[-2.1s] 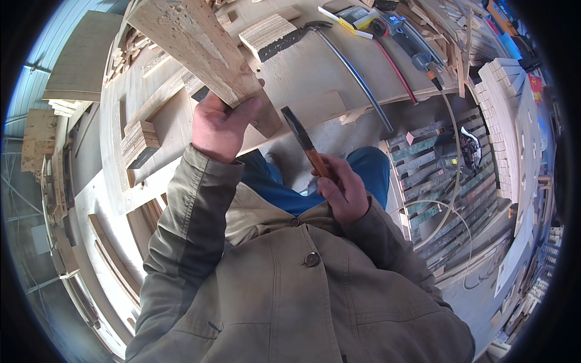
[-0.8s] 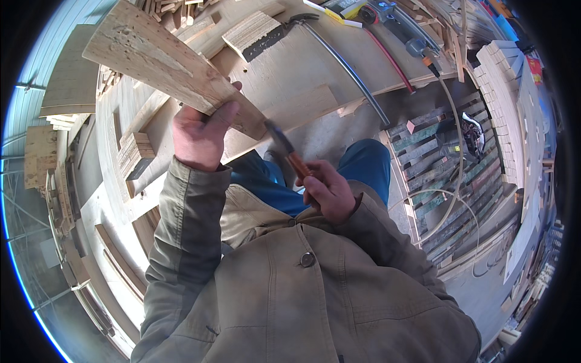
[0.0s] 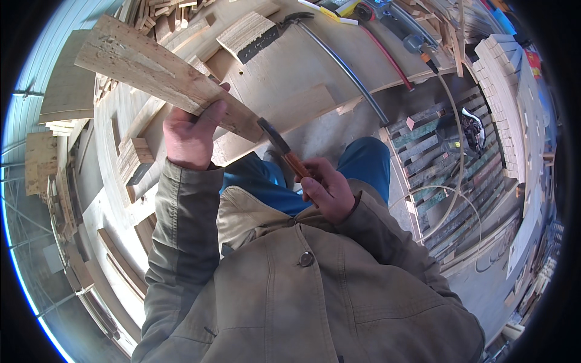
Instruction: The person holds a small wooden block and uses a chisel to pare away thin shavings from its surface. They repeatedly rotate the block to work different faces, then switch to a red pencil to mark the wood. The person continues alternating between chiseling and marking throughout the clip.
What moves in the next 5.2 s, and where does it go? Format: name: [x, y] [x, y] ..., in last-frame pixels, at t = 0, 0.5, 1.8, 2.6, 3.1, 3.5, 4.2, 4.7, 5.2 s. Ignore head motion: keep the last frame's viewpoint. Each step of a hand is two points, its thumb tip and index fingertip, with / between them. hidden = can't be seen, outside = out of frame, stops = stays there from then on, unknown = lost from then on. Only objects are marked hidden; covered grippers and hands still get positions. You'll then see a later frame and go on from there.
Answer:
flat wooden plank: [182, 84] [176, 91] [194, 133] [189, 130] stops
orange-handled pliers: [290, 157] [301, 153] [288, 145] [291, 141] [295, 146] [297, 144] [293, 137] [289, 141] [309, 136]
left hand: [220, 105]/[215, 85] [201, 102]/[199, 87] [194, 130]/[200, 124] stops
right hand: [304, 180]/[300, 168] [312, 174]/[308, 164] [292, 175]/[290, 152] [296, 174]/[291, 149] [296, 174]/[294, 152] [297, 167]/[294, 145] [298, 167]/[291, 144] [296, 167]/[291, 147] [312, 159]/[310, 149]

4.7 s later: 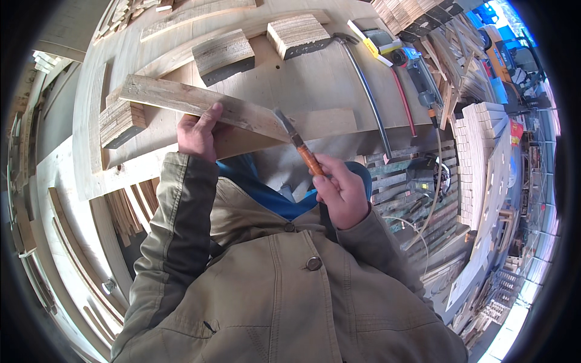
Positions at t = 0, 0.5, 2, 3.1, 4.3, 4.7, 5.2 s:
flat wooden plank: [207, 103] [208, 105] [227, 142] [244, 139] [242, 137] [236, 140] [236, 140]
orange-handled pliers: [302, 149] [321, 148] [338, 161] [370, 148] [381, 95] stops
long red chisel: [405, 99] [405, 99] [405, 99] [405, 99] [401, 95] [403, 99] [421, 107]
left hand: [215, 104]/[220, 102] [215, 105]/[221, 103] [219, 142]/[225, 145] [270, 146]/[262, 110] [273, 149]/[267, 119] stops
right hand: [319, 178]/[315, 157] [332, 174]/[327, 163] [335, 197]/[336, 182] [360, 182]/[365, 170] [404, 116]/[413, 112] [403, 119]/[408, 114] [419, 137]/[421, 122]

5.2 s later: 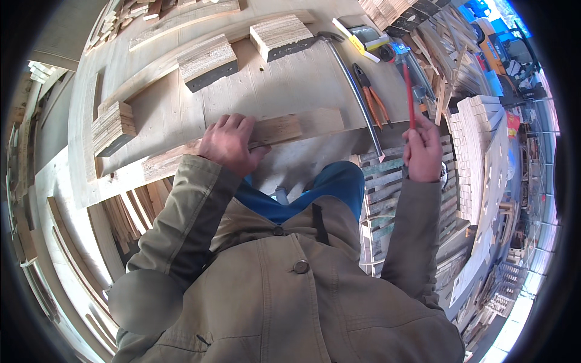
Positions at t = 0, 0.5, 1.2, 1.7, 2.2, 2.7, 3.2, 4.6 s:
long red chisel: [410, 102] [314, 163] [307, 153] [301, 140] [327, 136] [335, 153] [377, 164] [270, 43]
left hand: [262, 150]/[253, 121] [263, 149]/[253, 120] [263, 151]/[255, 121] [264, 152]/[255, 121] [264, 151]/[254, 120] [263, 151]/[255, 117] [298, 153]/[305, 115] [275, 31]/[281, 43]
right hand: [409, 133]/[411, 117] [339, 195]/[333, 178] [348, 190]/[338, 173] [341, 177]/[333, 159] [357, 177]/[353, 162] [364, 188]/[362, 175] [330, 159]/[345, 150] [377, 155]/[381, 144]

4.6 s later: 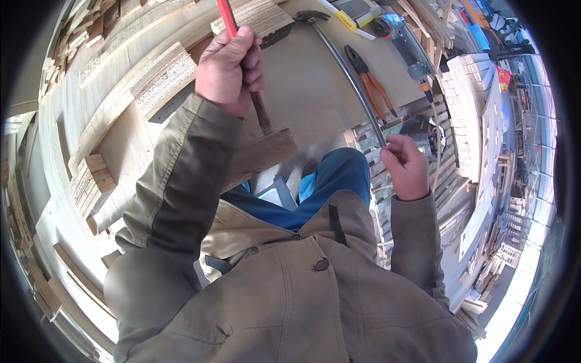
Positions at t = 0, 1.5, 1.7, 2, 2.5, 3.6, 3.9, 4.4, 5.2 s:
long red chisel: [241, 53] [253, 61] [253, 62] [252, 61] [267, 63] [281, 65] [278, 65] [281, 54] [286, 55]
left hand: [245, 27]/[254, 42] [244, 29]/[266, 50] [246, 28]/[267, 50] [244, 27]/[265, 50] [264, 27]/[278, 57] [299, 35]/[303, 63] [296, 34]/[301, 59] [294, 39]/[298, 62] [304, 42]/[305, 65]
right hand: [383, 152]/[386, 138] [379, 138]/[383, 126] unknown

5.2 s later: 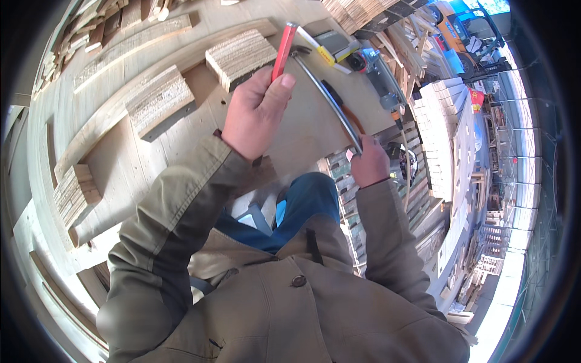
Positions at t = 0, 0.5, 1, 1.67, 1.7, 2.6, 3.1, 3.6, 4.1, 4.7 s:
steel claw hammer: [329, 100] [376, 85] [412, 101] [381, 32] [391, 36] [410, 43] [391, 48] [405, 46] [365, 54] [388, 50]
left hand: [289, 79]/[287, 98] [295, 75]/[293, 95] [293, 77]/[291, 98] [291, 72]/[288, 95] stops
right hand: [358, 153]/[362, 139] [394, 153]/[397, 149] [408, 130]/[408, 113] [403, 62]/[399, 42] [405, 58]/[402, 37] [401, 48]/[398, 39] [394, 57]/[397, 50] [389, 50]/[389, 45] [387, 69]/[386, 58] [388, 55]/[392, 47]

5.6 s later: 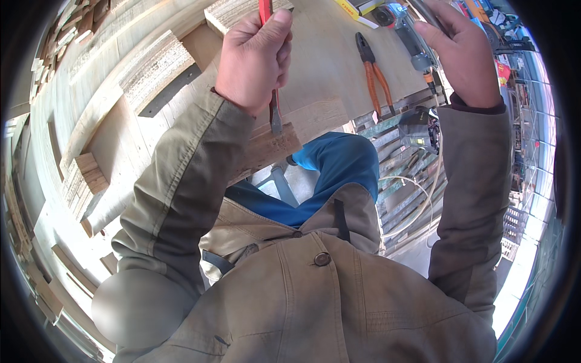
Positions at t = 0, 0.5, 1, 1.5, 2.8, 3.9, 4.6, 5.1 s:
long red chisel: [270, 49] [274, 49] [279, 50] [283, 53] [293, 49] [317, 57] [307, 55] [307, 56]
steel claw hammer: [419, 8] [435, 17] [425, 18] [423, 18] [478, 45] [455, 48] [466, 52] [463, 51]
left hand: [286, 10]/[288, 36] [291, 13]/[290, 43] [301, 16]/[297, 45] [307, 20]/[304, 46] [318, 21]/[311, 46] [347, 44]/[336, 60] [339, 35]/[326, 58] [339, 37]/[328, 59]
right hand: [422, 25]/[427, 18] [436, 40]/[439, 25] [434, 48]/[430, 26] [431, 47]/[429, 25] [474, 75]/[476, 59] [456, 71]/[455, 48] [461, 79]/[464, 56] [460, 82]/[462, 61]

